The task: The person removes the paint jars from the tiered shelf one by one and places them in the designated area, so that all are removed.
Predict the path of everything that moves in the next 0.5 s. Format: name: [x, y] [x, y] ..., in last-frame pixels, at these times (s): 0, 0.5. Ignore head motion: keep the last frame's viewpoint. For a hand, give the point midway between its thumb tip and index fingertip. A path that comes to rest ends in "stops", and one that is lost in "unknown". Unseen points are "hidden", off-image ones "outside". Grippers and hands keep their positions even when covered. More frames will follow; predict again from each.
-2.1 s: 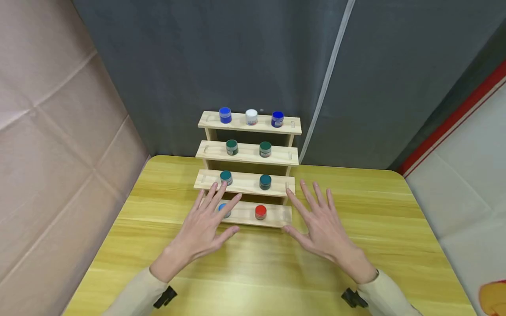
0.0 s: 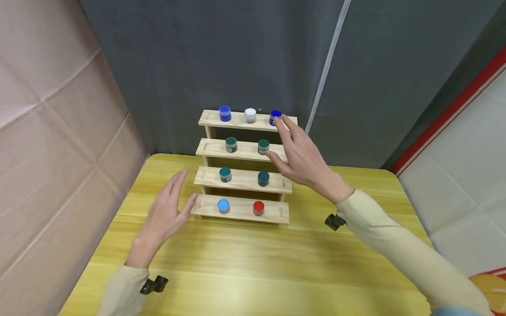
right hand: [271, 135] [270, 117]

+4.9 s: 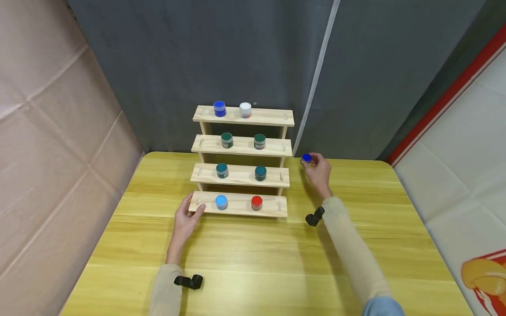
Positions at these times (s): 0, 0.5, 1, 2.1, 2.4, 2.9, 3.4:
dark blue paint jar: [306, 161] [304, 167] [303, 172] stops
right hand: [307, 159] [304, 166] [304, 169] [312, 147] [315, 135] [312, 115] [293, 101]

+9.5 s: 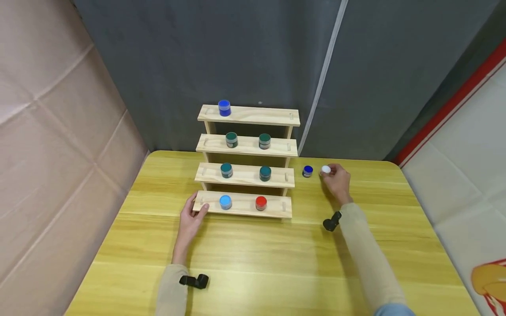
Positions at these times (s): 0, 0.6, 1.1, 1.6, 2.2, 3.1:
right hand: [327, 170] [328, 169] [332, 156] [330, 139] [327, 118] [306, 99]

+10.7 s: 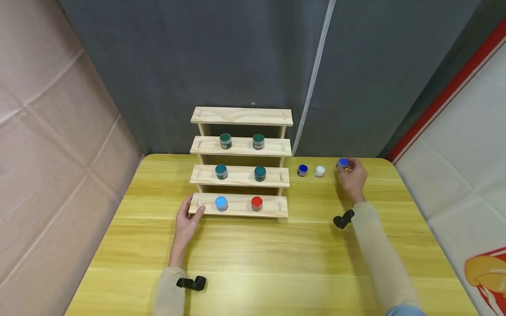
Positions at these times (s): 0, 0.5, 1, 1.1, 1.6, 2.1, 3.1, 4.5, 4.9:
royal blue paint jar: [342, 165] [338, 172] [337, 173] stops
right hand: [345, 162] [341, 169] [339, 171] [339, 171] [341, 166] [339, 157] [318, 147] [268, 138] [260, 138]

